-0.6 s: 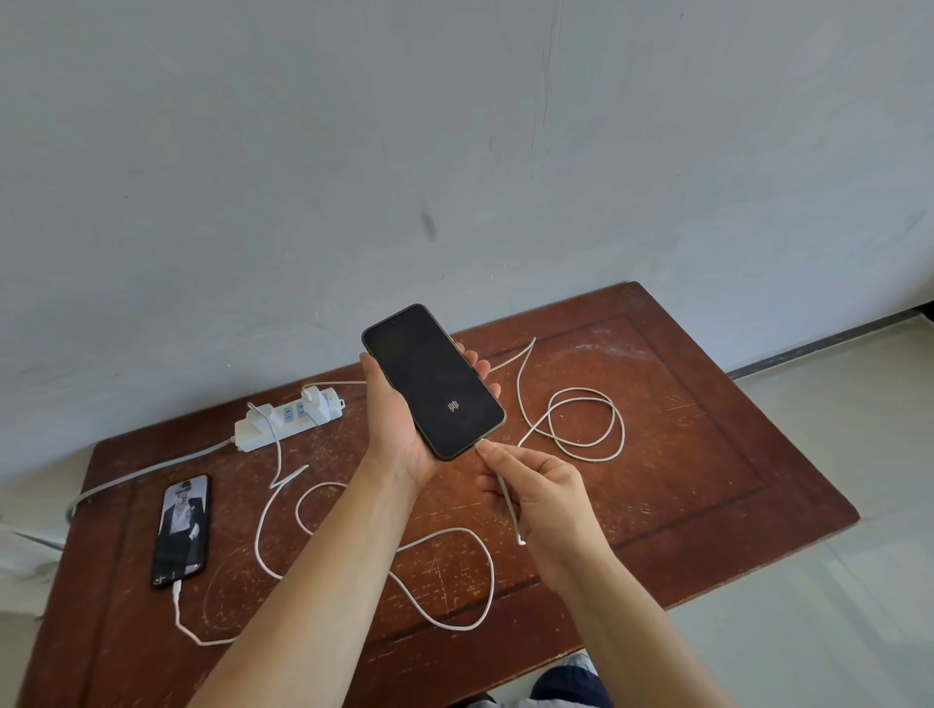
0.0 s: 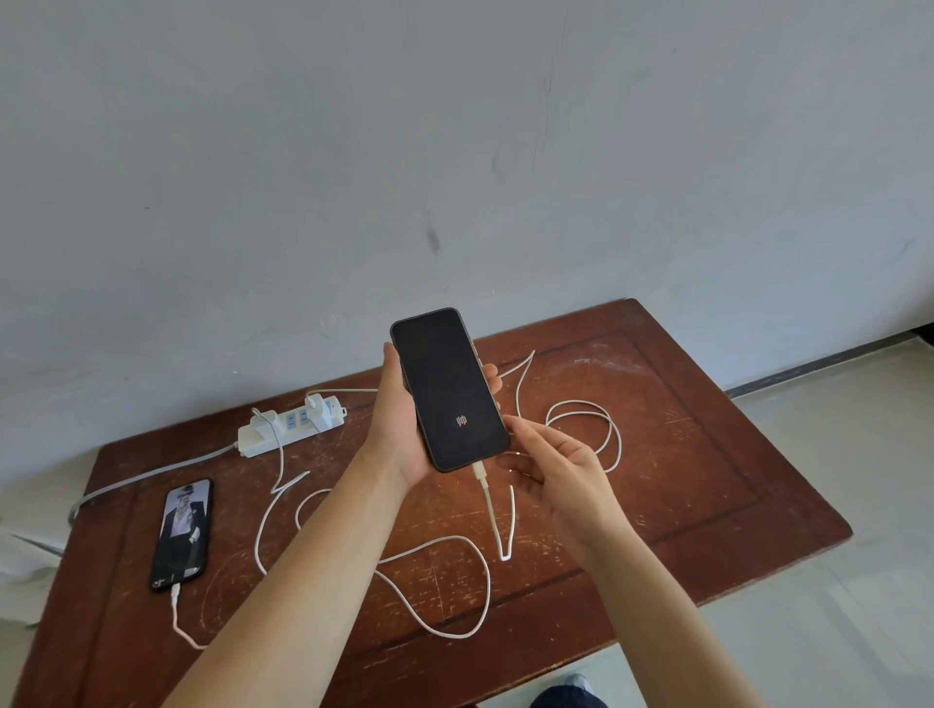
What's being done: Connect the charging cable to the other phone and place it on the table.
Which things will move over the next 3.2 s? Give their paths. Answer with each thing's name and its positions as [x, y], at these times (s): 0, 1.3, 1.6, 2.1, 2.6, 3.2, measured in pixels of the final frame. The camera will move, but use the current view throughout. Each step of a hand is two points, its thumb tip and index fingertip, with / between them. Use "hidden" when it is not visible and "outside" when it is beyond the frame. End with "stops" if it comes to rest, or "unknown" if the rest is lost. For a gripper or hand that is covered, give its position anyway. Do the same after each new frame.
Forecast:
black phone with dark charging screen: [450, 388] [458, 403] [448, 437] [470, 466] [491, 472] [492, 470]
white charging cable: [528, 422] [525, 427] [524, 424] [542, 436] [561, 436] [561, 436]
left hand: [398, 342]/[470, 356] [421, 380]/[459, 380] [421, 416]/[446, 416] [448, 448]/[465, 448] [469, 457]/[478, 458] [471, 445]/[467, 457]
right hand: [517, 420]/[497, 416] [511, 436]/[492, 437] [487, 506]/[524, 502] [568, 501]/[569, 495] [537, 486]/[530, 473] [535, 498]/[521, 479]

